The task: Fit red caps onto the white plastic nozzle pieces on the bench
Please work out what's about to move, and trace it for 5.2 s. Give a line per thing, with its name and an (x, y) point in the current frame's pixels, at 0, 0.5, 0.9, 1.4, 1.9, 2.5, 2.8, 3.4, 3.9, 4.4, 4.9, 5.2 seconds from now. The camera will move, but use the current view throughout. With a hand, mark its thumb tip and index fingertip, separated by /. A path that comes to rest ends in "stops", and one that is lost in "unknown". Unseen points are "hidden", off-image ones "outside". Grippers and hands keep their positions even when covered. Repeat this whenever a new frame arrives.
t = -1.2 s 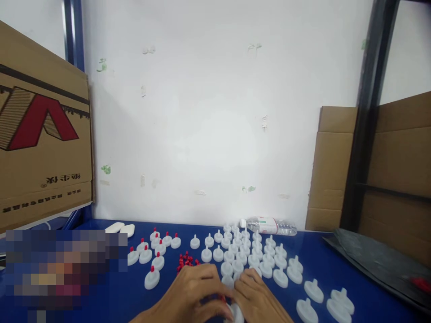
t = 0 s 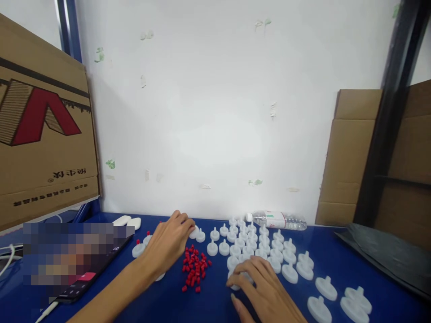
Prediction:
white plastic nozzle piece: (193, 232) (182, 237) (181, 244) hidden hidden hidden hidden hidden hidden (180, 243) stops
white plastic nozzle piece: (234, 280) (234, 280) (234, 280) (234, 280) (235, 284) (236, 288) (236, 289) (234, 289) (234, 289) (238, 282) (237, 286) (238, 290)
small red cap: hidden hidden hidden hidden hidden hidden hidden hidden hidden hidden (227, 280) (219, 263)
left hand: (191, 227)/(192, 232) (170, 237)/(181, 239) (168, 241)/(182, 241) (182, 245)/(186, 249) (189, 237)/(188, 243) (188, 231)/(187, 237) (188, 233)/(187, 239) (184, 238)/(192, 243) (188, 243)/(190, 249) (215, 261)/(218, 265) (225, 280)/(228, 279) (219, 285)/(227, 291)
right hand: (238, 293)/(230, 286) (240, 290)/(230, 279) (240, 294)/(227, 283) (238, 296)/(229, 286) (241, 295)/(226, 293) (238, 296)/(228, 300) (237, 298)/(228, 303) (238, 301)/(228, 304) (237, 302)/(227, 306) (242, 296)/(233, 266) (244, 299)/(228, 267) (246, 300)/(226, 274)

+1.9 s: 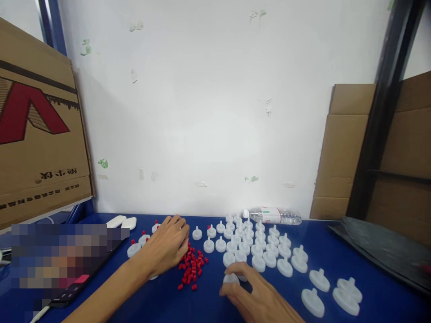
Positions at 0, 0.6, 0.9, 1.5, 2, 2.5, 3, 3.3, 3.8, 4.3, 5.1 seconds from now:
white plastic nozzle piece: (230, 282) (231, 286) (231, 287) (230, 287) (229, 287) (234, 280) (233, 284) (234, 288) (208, 238) (186, 241) hidden
small red cap: hidden hidden hidden hidden hidden hidden (223, 277) (215, 261) (204, 236) hidden hidden
left hand: (185, 236)/(184, 242) (184, 230)/(184, 236) (184, 232)/(184, 238) (181, 237)/(188, 241) (184, 241)/(186, 248) (211, 259)/(214, 263) (221, 278)/(224, 277) (215, 282)/(223, 288) (202, 237)/(205, 239) (184, 233)/(189, 237) (192, 233)/(195, 231)
right hand: (236, 292)/(222, 291) (234, 293)/(224, 298) (233, 295)/(223, 300) (233, 298)/(224, 302) (233, 299)/(223, 303) (238, 293)/(228, 264) (240, 295)/(223, 264) (242, 296)/(221, 272) (241, 297)/(221, 268) (239, 299)/(217, 273) (251, 255)/(236, 246)

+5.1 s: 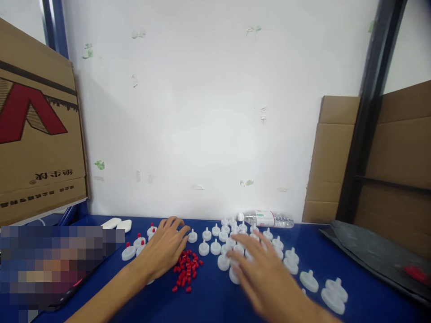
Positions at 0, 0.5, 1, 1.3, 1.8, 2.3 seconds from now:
clear plastic water bottle: (266, 219) (263, 217) (249, 217) (248, 216) (239, 216) (233, 217)
left hand: (188, 233)/(191, 232) (202, 224)/(208, 222) (223, 220)/(222, 213) (225, 221)/(224, 216) (218, 217)/(216, 214) (171, 219)/(174, 227)
right hand: (244, 255)/(231, 246) (268, 221)/(268, 214) (255, 221)/(255, 213) (253, 221)/(254, 214) (241, 216)/(241, 210) (232, 218)/(231, 210)

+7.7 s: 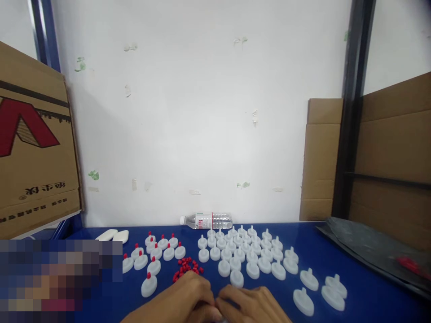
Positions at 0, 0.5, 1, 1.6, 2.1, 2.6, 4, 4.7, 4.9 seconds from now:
white plastic nozzle piece: (204, 255) (204, 255) (204, 255) (221, 271) (220, 278) (220, 276) (217, 290) (220, 285) (226, 296)
left hand: (218, 318)/outside (210, 286)/(209, 293) (194, 258)/(208, 246) (216, 260)/(215, 265) (213, 265)/(213, 270) outside/(161, 316) (211, 282)/(211, 284) (216, 279)/(215, 285) (222, 288)/(219, 291)
right hand: outside/(221, 312) (226, 315)/(215, 294) (227, 314)/(215, 278) (220, 316)/(208, 282) (222, 316)/(208, 297) (223, 322)/(209, 293) outside/(209, 315) outside/(215, 309) (224, 317)/(221, 285)

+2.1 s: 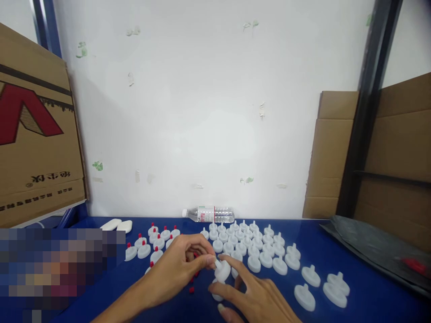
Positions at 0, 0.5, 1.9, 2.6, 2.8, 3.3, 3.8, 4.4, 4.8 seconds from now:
white plastic nozzle piece: (222, 270) (223, 268) (220, 281) (222, 277) (228, 287) (233, 296) (233, 300) (201, 242) (208, 283)
small red cap: hidden hidden hidden hidden hidden hidden hidden (193, 239) (207, 273)
left hand: (216, 257)/(216, 262) outside/(165, 303) (214, 274)/(214, 276) (219, 271)/(217, 276) (224, 279)/(222, 282) (226, 284)/(219, 305) (230, 289)/(217, 312) (197, 238)/(196, 245) (204, 274)/(210, 271)
right hand: (224, 306)/(210, 287) (224, 312)/(211, 284) outside/(211, 304) (223, 316)/(217, 299) (226, 307)/(223, 277) (231, 310)/(227, 286) (229, 311)/(224, 289) (235, 290)/(223, 288) (235, 285)/(224, 282)

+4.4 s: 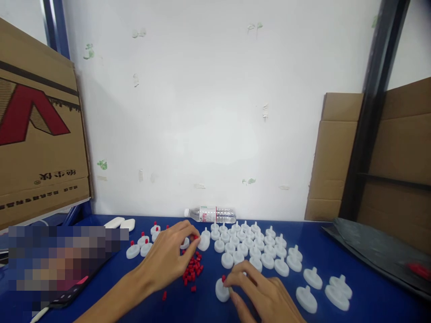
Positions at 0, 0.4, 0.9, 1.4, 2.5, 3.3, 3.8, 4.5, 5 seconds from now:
white plastic nozzle piece: (203, 241) (210, 282) stops
white plastic nozzle piece: (239, 269) (239, 270) (239, 271) (234, 280) (235, 265) (239, 286) (240, 293) (241, 272) (236, 286)
small red cap: (195, 238) (209, 272) stops
left hand: (200, 237)/(199, 244) (206, 273)/(212, 271) (157, 308)/(168, 305) (162, 289)/(170, 289) (205, 253)/(212, 255) (225, 283)/(222, 291) (225, 290)/(221, 310) (203, 247)/(185, 267) (194, 289)/(188, 292)
right hand: (237, 290)/(225, 287) (237, 285)/(226, 281) (242, 272)/(242, 266) (237, 289)/(232, 274) (238, 274)/(230, 257) (239, 300)/(235, 265) (240, 300)/(239, 269) (240, 271)/(236, 272) (240, 268)/(234, 259)

